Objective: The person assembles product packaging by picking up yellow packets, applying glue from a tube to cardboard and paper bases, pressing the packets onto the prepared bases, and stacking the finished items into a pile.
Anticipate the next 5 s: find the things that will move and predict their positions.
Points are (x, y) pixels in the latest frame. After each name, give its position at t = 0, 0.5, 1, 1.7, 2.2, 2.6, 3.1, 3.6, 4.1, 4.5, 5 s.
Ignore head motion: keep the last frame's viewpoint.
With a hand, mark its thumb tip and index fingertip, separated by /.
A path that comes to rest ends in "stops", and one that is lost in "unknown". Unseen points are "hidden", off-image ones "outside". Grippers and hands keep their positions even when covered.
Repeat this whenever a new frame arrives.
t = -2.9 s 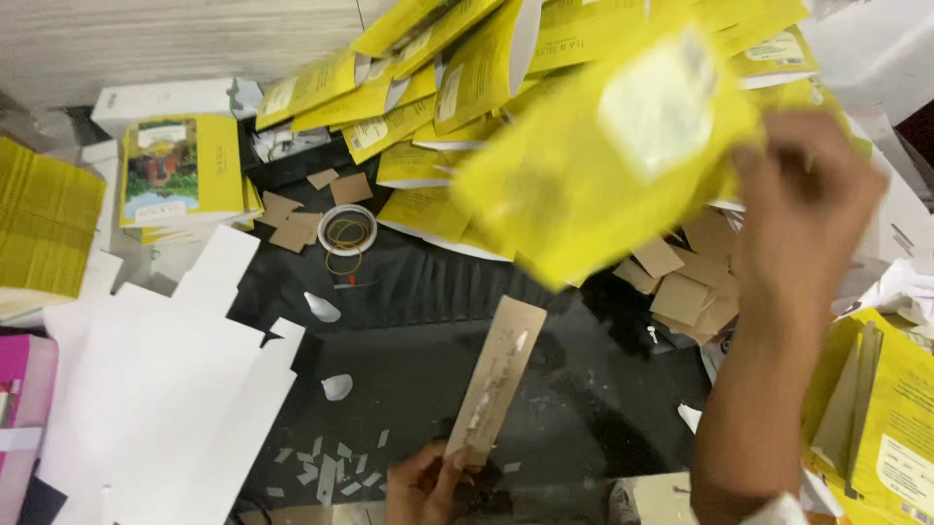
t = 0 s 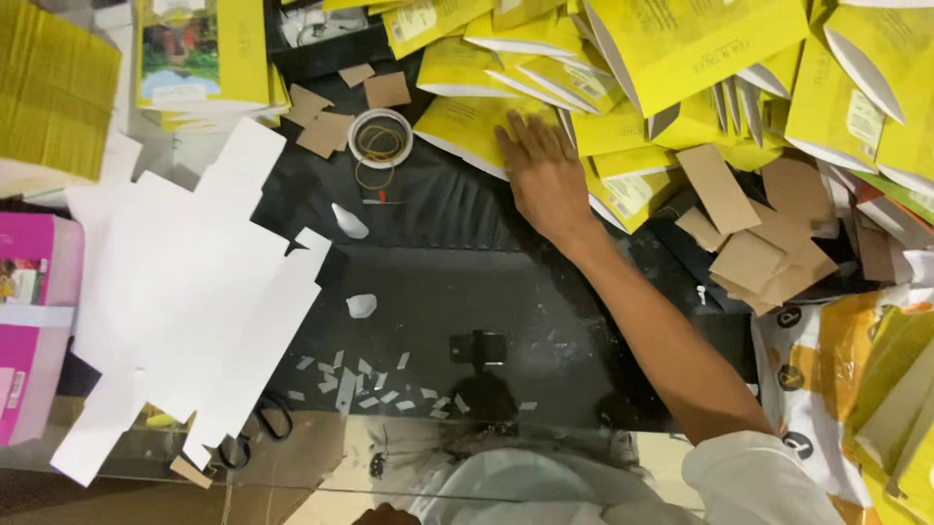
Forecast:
yellow tea packet: (479, 131) (500, 285) (543, 342) (548, 336) (578, 357) (577, 368) (582, 393) (571, 435) stops
yellow tea packet: hidden (584, 273) (616, 335) (581, 321) (579, 317) (584, 319) (585, 310) (582, 319) (574, 327) (576, 317) (571, 317)
right hand: (518, 171)/(502, 137) (566, 335)/(543, 322) (634, 357)/(645, 320) (589, 374)/(589, 339) (620, 329)/(590, 308) (627, 308)/(604, 316) (623, 308)/(617, 304) (595, 317)/(681, 332) (616, 307)/(649, 340) (630, 316)/(633, 291) (619, 319)/(627, 301)

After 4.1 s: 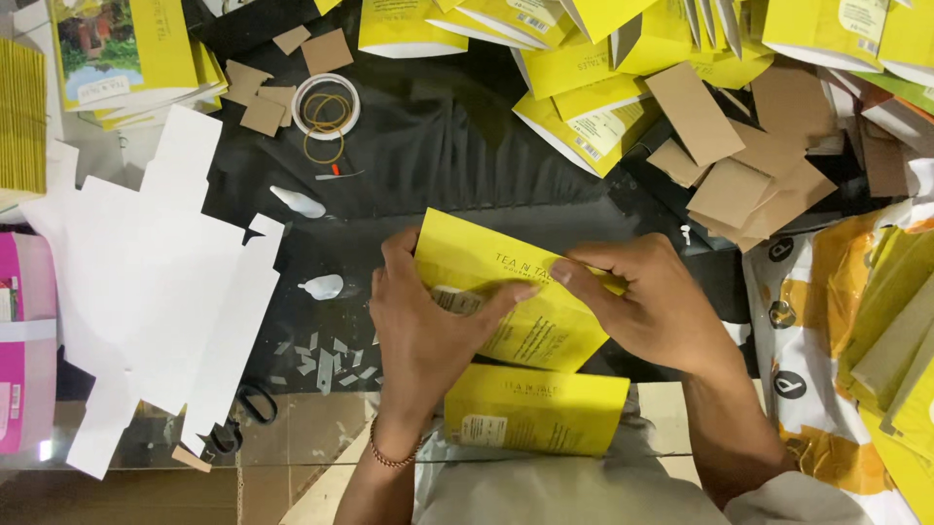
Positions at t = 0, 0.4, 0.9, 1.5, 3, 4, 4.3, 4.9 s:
yellow tea packet: (514, 292) (516, 281) (512, 281) (510, 294) (524, 338) (383, 249) (22, 52) (129, 83)
left hand: (526, 289)/(427, 235) (449, 260)/(413, 239) (490, 279)/(388, 229) (494, 291)/(404, 239) (522, 358)/(513, 352) (285, 276)/(277, 248) outside (425, 209)/(421, 191)
right hand: (555, 266)/(594, 297) (581, 272)/(583, 245) (571, 276)/(579, 256) (568, 298)/(571, 278) (581, 343)/(591, 328) (578, 306)/(556, 253) (560, 352)/(557, 317) (566, 382)/(551, 335)

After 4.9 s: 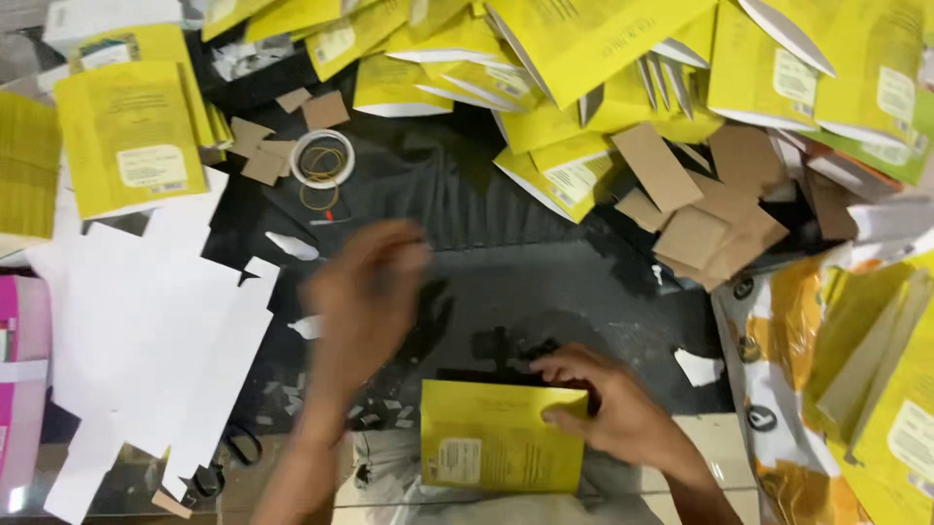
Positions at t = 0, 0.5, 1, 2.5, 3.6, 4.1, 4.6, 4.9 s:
yellow tea packet: (504, 436) (602, 355) (564, 350) (530, 337) (584, 356) (608, 348) hidden hidden
yellow tea packet: (558, 175) (569, 182) (451, 204) (533, 276) hidden hidden hidden hidden
yellow tea packet: hidden hidden (546, 127) (546, 127) (509, 181) (483, 237) (567, 301) (613, 328)
bunch of yellow tea packets: hidden hidden hidden hidden hidden hidden (616, 281) (612, 324)
left hand: (407, 249)/(404, 233) (541, 175)/(510, 160) (404, 237)/(400, 242) (462, 291)/(468, 273) (488, 246)/(469, 292) (473, 227)/(443, 215) (538, 342)/(532, 332) (547, 368)/(541, 360)
right hand: (543, 412)/(529, 367) (653, 337)/(656, 319) (643, 317)/(633, 302) (554, 335)/(566, 290) (614, 355)/(612, 333) (647, 352)/(645, 333) (675, 323)/(633, 294) (636, 349)/(649, 333)

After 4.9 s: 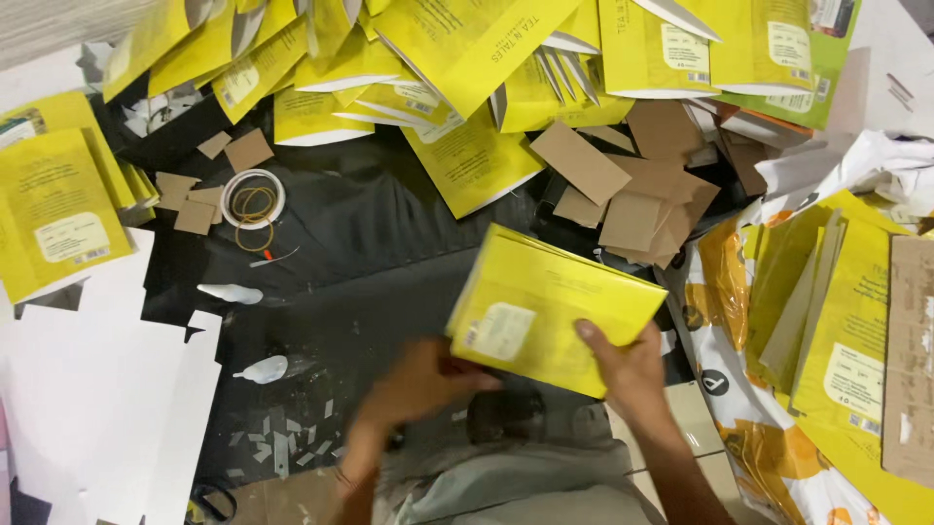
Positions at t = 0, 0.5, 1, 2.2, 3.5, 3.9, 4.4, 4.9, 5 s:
yellow tea packet: (555, 314) (569, 345) (585, 290) hidden hidden hidden hidden hidden hidden
yellow tea packet: (471, 160) (484, 160) (421, 288) (557, 294) (569, 302) hidden hidden hidden hidden
yellow tea packet: hidden hidden hidden (387, 172) (349, 305) (507, 349) (525, 415) (548, 302) (549, 281)
yellow tea packet: hidden hidden hidden hidden (344, 255) (344, 255) (384, 266) (318, 258) (290, 243)
bunch of yellow tea packets: (558, 309) (567, 337) (585, 290) (563, 290) (575, 300) (541, 320) (516, 388) (546, 292) (548, 278)
left hand: (492, 367)/(489, 359) (470, 156)/(429, 189) (415, 336)/(415, 323) (398, 217)/(389, 206) (296, 300)/(288, 293) (454, 299)/(432, 288) (383, 256)/(342, 213) (310, 261)/(289, 246) (282, 288)/(264, 264)
right hand: (583, 329)/(595, 311) (600, 352)/(600, 325) (609, 311)/(602, 297) (582, 314)/(601, 284) (597, 311)/(605, 286) (589, 353)/(582, 321) (552, 401)/(529, 375) (569, 327)/(587, 283) (573, 306)/(589, 271)

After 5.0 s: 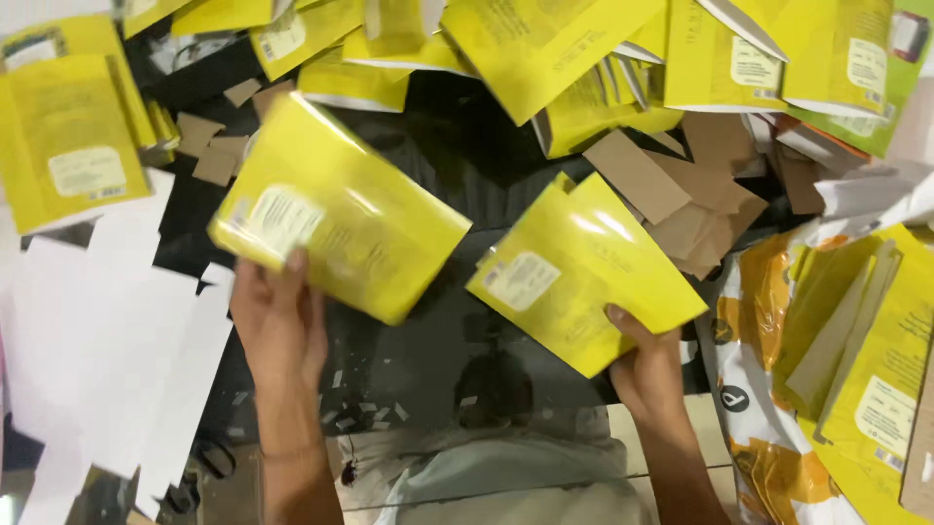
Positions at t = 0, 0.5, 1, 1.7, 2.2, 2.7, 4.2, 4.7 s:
yellow tea packet: (543, 38) (543, 38) (550, 20) (442, 153) (544, 308) hidden hidden hidden
yellow tea packet: (340, 207) (561, 304) (578, 336) (580, 324) hidden hidden hidden hidden
bunch of yellow tea packets: (584, 274) (561, 291) (576, 318) (578, 311) (567, 294) (605, 327) (505, 408) (525, 340)
yellow tea packet: hidden (606, 104) (606, 104) (606, 104) (606, 104) (597, 98) (371, 351) hidden
left hand: (315, 252)/(297, 224) (493, 317)/(483, 313) (486, 47)/(483, 57) (420, 175)/(414, 165) (545, 353)/(540, 351) (568, 110)/(542, 133) (417, 263)/(423, 249) (456, 274)/(489, 227)
right hand: (608, 306)/(626, 272) (582, 323)/(594, 287) (608, 338)/(615, 301) (606, 329)/(617, 294) (600, 338)/(612, 303) (641, 360)/(650, 321) (545, 405)/(533, 377) (553, 362)/(553, 311)

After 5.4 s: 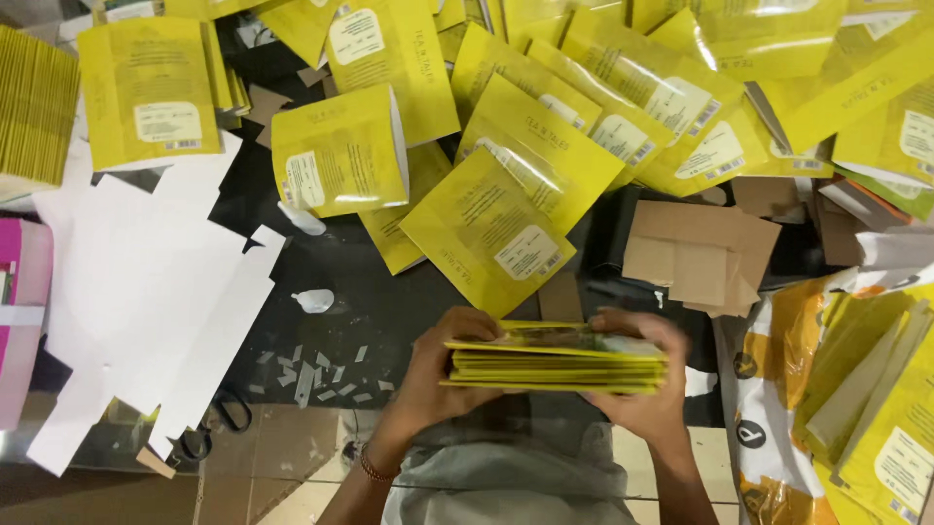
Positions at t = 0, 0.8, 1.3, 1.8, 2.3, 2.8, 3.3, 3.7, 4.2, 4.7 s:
bunch of yellow tea packets: (555, 359) (576, 351) (579, 363) (621, 352) (610, 285) (587, 302) (599, 305) (600, 327) (603, 327) (616, 339)
yellow tea packet: (339, 152) (339, 152) (335, 151) (437, 166) (502, 262) (430, 279) (540, 326) (591, 350) (590, 353) (633, 371)
yellow tea packet: (406, 219) (406, 219) (406, 219) (406, 219) (406, 219) (406, 219) (406, 219) (406, 219) (406, 219) (402, 187)
left hand: (510, 384)/(495, 335) (486, 371)/(505, 321) (416, 178)/(352, 133) (478, 269)/(504, 240) (521, 383)/(516, 354) (354, 290)/(361, 271) (441, 324)/(439, 318) (488, 344)/(490, 333) (451, 288)/(450, 282) (420, 202)/(345, 185)
right hand: (573, 378)/(628, 319) (582, 374)/(594, 350) (593, 378)/(610, 342) (628, 381)/(638, 344) (642, 313)/(632, 289) (614, 330)/(620, 297) (625, 349)/(634, 318) (716, 381)/(660, 322) (642, 373)/(656, 336) (670, 366)/(668, 330)

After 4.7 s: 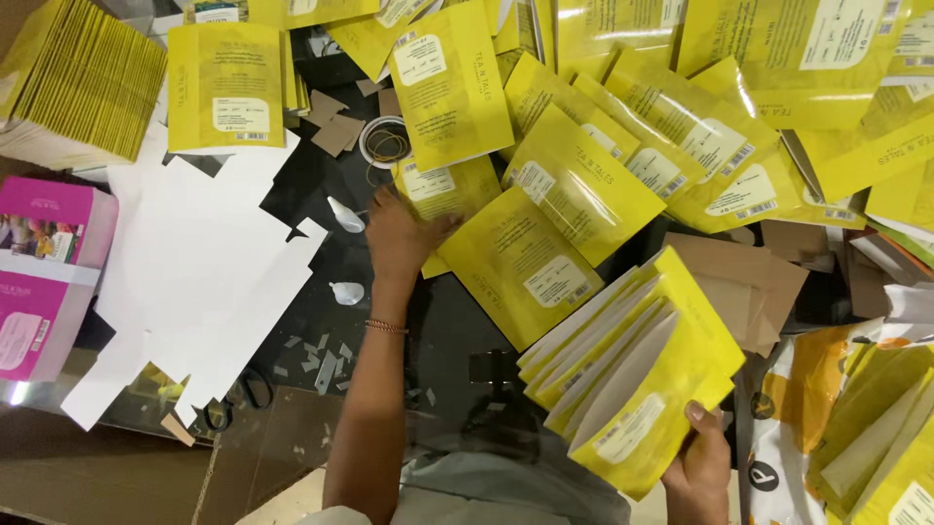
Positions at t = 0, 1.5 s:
bunch of yellow tea packets: (635, 372) (602, 318)
yellow tea packet: (445, 201) (572, 329)
left hand: (458, 217)/(389, 194) (546, 360)/(535, 376)
right hand: (688, 405)/(688, 369) (708, 417)/(661, 336)

